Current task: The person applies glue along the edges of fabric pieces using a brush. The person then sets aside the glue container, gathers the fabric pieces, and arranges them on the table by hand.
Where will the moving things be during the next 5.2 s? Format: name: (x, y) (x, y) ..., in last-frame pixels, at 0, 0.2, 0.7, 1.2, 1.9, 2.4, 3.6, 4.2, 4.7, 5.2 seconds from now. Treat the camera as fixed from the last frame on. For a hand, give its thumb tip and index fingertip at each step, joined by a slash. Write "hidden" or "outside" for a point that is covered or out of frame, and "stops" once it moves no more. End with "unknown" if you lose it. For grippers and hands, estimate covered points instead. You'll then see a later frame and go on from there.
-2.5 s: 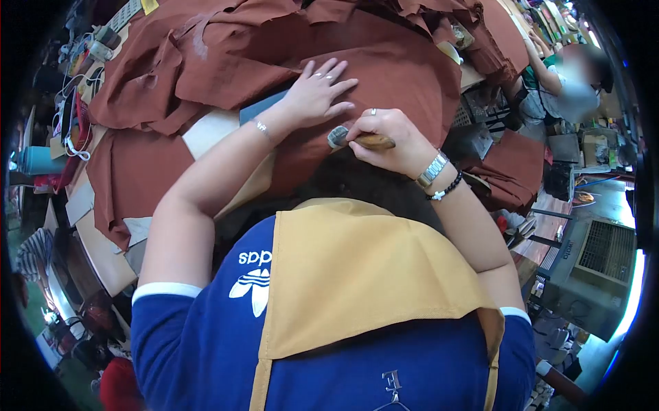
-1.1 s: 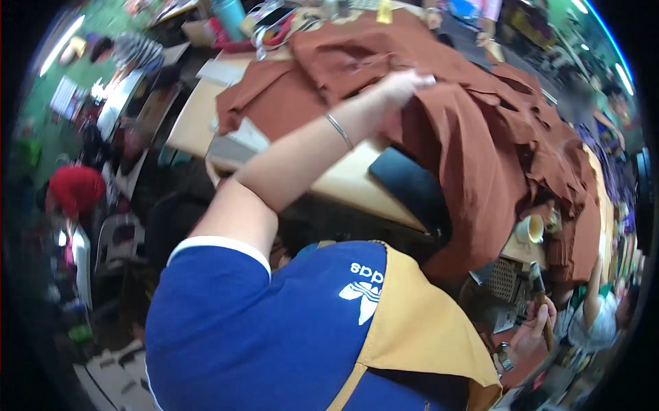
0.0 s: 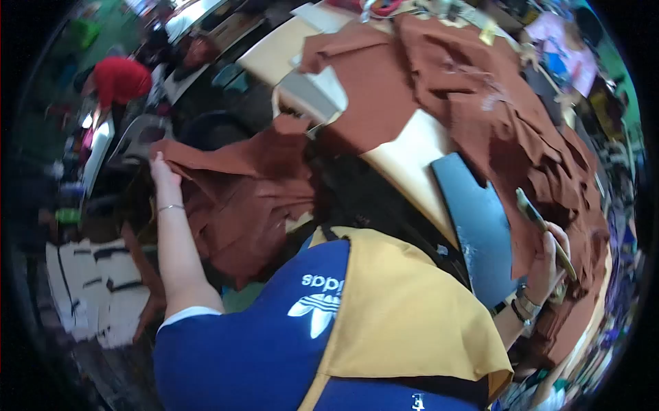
wooden-handled glue brush: (544, 228) (549, 249) (529, 347) (487, 394) (532, 334) (548, 291) (501, 286) (517, 340) (550, 304) (550, 314)
rust-brown fabric piece: (227, 164) (194, 110) (476, 58) (598, 129) (578, 193) stops
rust-brown fabric piece: (360, 87) (360, 87) (360, 87) (360, 87) (366, 67) (364, 73) (468, 215) (493, 249) (481, 239) (483, 240)
left hand: (159, 149)/(158, 145) (161, 84)/(161, 80) (567, 12)/(573, 13) (598, 148)/(588, 142) (411, 127)/(401, 94) (399, 98)/(391, 99) (465, 193)/(461, 189) (472, 247)/(497, 226) stops
right hand: (549, 237)/(549, 227) (551, 254)/(553, 245) (529, 346)/(531, 343) (488, 394)/(490, 393) (532, 340)/(535, 335) (550, 287)/(551, 276) (501, 278)/(508, 279) (518, 329)/(520, 334) (547, 300)/(548, 301) (548, 314)/(550, 312)

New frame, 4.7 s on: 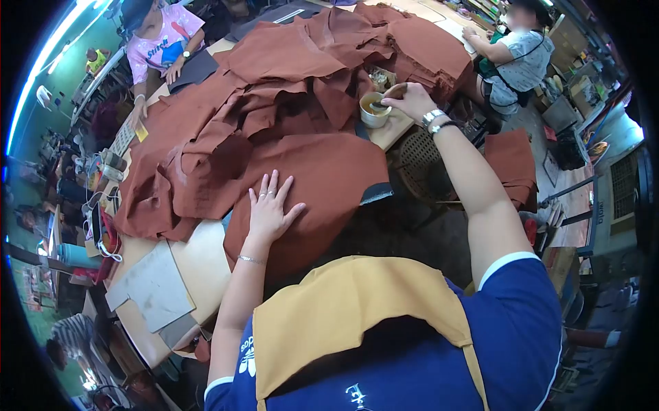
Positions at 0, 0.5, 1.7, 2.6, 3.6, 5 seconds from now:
wooden-handled glue brush: (389, 96) (400, 97) (399, 191) (410, 194) (374, 201) (305, 229)
rust-brown fabric piece: (309, 190) (309, 187) hidden (318, 187) (312, 186) (292, 194)
right hand: (382, 102)/(386, 98) (398, 100)/(398, 95) (394, 193)/(396, 188) (406, 197)/(407, 192) (368, 203)/(371, 197) (301, 233)/(303, 228)

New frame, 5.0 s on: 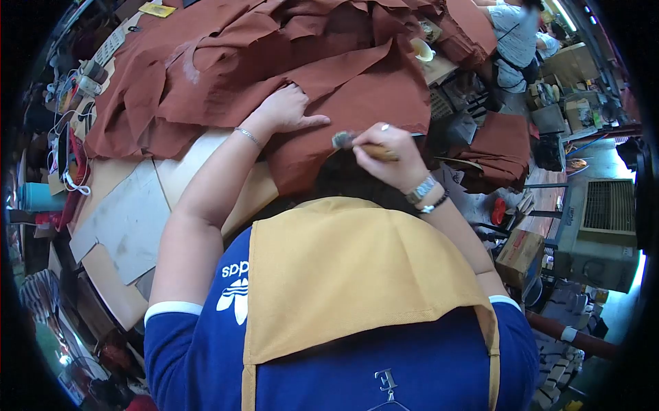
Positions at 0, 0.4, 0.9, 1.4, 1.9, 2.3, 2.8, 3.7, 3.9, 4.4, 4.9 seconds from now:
wooden-handled glue brush: (364, 147) (407, 136) (367, 170) (371, 152) (358, 143) (386, 145) (472, 166) (481, 137) (483, 113) (453, 29) (472, 34)
rust-brown fabric piece: (345, 108) (349, 106) (347, 107) (349, 106) (347, 106) (345, 104) (352, 107) outside outside stops
cardboard lid with dried glue lump: (429, 30) (429, 30) (429, 30) (429, 30) (429, 30) (429, 30) (429, 30) (429, 30) (429, 30) (429, 30) (447, 32)
left hand: (327, 124)/(296, 105) (324, 124)/(301, 106) (323, 115)/(305, 99) (329, 113)/(313, 92) (332, 106)/(321, 84) (319, 89)/(309, 51) (340, 68)/(349, 62) (257, 27)/(243, 23) (275, 95)/(255, 73) (386, 95)/(380, 77) (420, 78)/(402, 44)
right hand: (358, 150)/(362, 145) (425, 133)/(413, 131) (369, 176)/(363, 168) (369, 157)/(365, 149) (358, 152)/(355, 142) (384, 151)/(383, 143) (469, 165)/(469, 160) (480, 134)/(480, 130) (473, 110)/(473, 103) (440, 35)/(447, 29) (464, 39)/(466, 39)

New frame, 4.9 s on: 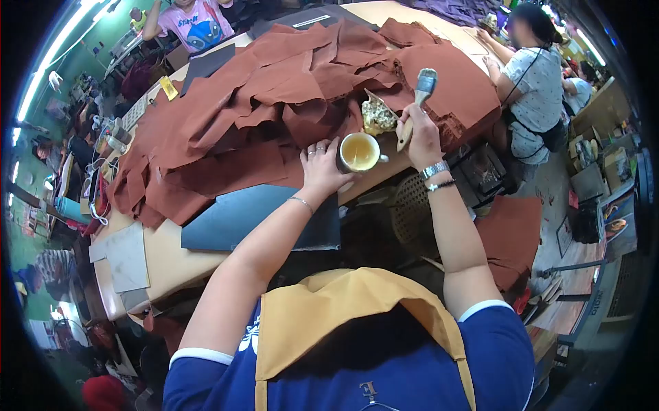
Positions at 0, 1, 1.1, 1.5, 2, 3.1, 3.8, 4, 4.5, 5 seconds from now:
wooden-handled glue brush: (416, 108) (470, 88) (479, 90) (526, 122) (499, 137) (315, 135) (198, 234) (196, 224) (182, 222) (146, 192)
white glue cup: (358, 153) (363, 148) (363, 149) (363, 149) (366, 148) hidden hidden hidden (208, 235) (150, 211)
cardboard lid with dried glue lump: (379, 114) (420, 104) (427, 103) (459, 128) (438, 137) (271, 189) (206, 212) (209, 213) (192, 214) (140, 192)
left hand: (357, 178)/(336, 138) (353, 163)/(338, 134) (342, 156)/(331, 129) (351, 178)/(340, 150) (372, 170)/(352, 134) (296, 216)/(263, 179) (232, 233)/(203, 209) (235, 235)/(203, 214) (223, 235)/(197, 213) (157, 213)/(140, 195)
right hand: (404, 118)/(407, 117) (448, 97)/(454, 94) (454, 102)/(462, 99) (498, 119)/(509, 123) (475, 132)/(491, 137) (285, 152)/(303, 144) (254, 280)/(215, 248) (236, 262)/(197, 238) (210, 213)/(170, 227) (239, 207)/(226, 183)

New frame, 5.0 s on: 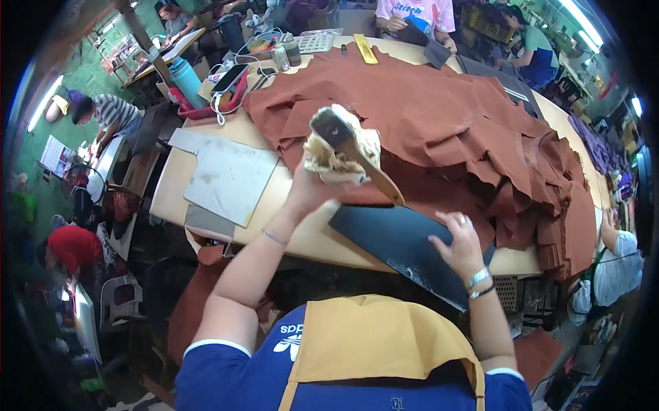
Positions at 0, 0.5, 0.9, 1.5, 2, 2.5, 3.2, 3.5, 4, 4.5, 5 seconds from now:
wooden-handled glue brush: (355, 155) (328, 49) (324, 57) stops
white glue cup: (340, 174) (310, 65) (309, 69) stops
cardboard lid with dried glue lump: (343, 146) (310, 51) (309, 59) stops
small clear bottle: (280, 59) (280, 59) (280, 59) (280, 59) (285, 61) (269, 51) (255, 51) stops
small dark jar: (292, 51) (292, 51) (292, 51) (292, 51) (292, 51) (292, 51) (292, 51) (282, 41) (265, 56) stops
left hand: (352, 185)/(335, 146) (322, 69)/(305, 55) (319, 72)/(301, 62) (286, 65)/(277, 58) (294, 42)/(287, 35) (268, 30)/(256, 35) (265, 39)/(267, 31) (273, 31)/(278, 26) (250, 51)/(259, 44) (249, 45)/(248, 35) (257, 44)/(252, 36)
right hand: (435, 239)/(441, 212) (421, 243)/(442, 220) (419, 247)/(444, 224) (422, 252)/(444, 225) (419, 249)/(444, 225) (418, 245)/(444, 224) (418, 242)/(445, 225) (417, 241)/(446, 225) (418, 241)/(445, 224) stops

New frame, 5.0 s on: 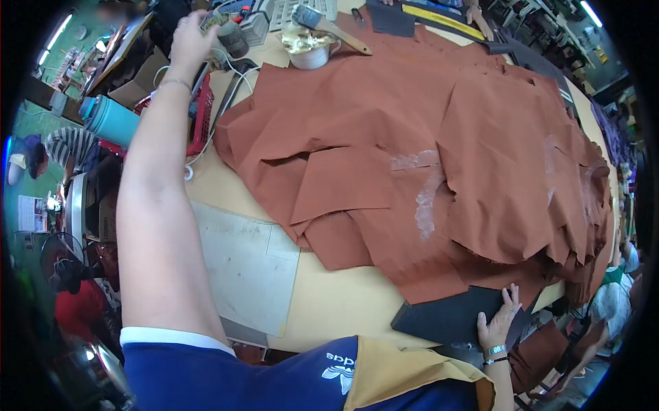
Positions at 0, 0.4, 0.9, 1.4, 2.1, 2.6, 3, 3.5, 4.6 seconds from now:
wooden-handled glue brush: (332, 29) (332, 29) (332, 29) (331, 29) (279, 24) hidden hidden hidden hidden
white glue cup: (310, 57) (310, 57) (310, 57) (310, 55) (265, 53) hidden hidden hidden hidden
cardboard lid with dried glue lump: (307, 39) (307, 39) (307, 39) (305, 38) (259, 38) hidden hidden hidden hidden
black work board: (458, 319) (458, 319) (458, 319) (458, 319) (458, 319) (467, 323) (476, 321) (483, 326) (476, 319)
dark metal hammer: (236, 78) (236, 77) (221, 84) (217, 91) (217, 91) hidden hidden hidden hidden
left hand: (215, 24)/(205, 13) (230, 89)/(227, 84) (231, 93)/(229, 92) (319, 66)/(261, 31) (276, 58)/(216, 46) (322, 305)/(301, 272) (422, 316)/(396, 290) (422, 352)/(392, 339) (420, 345)/(387, 339)

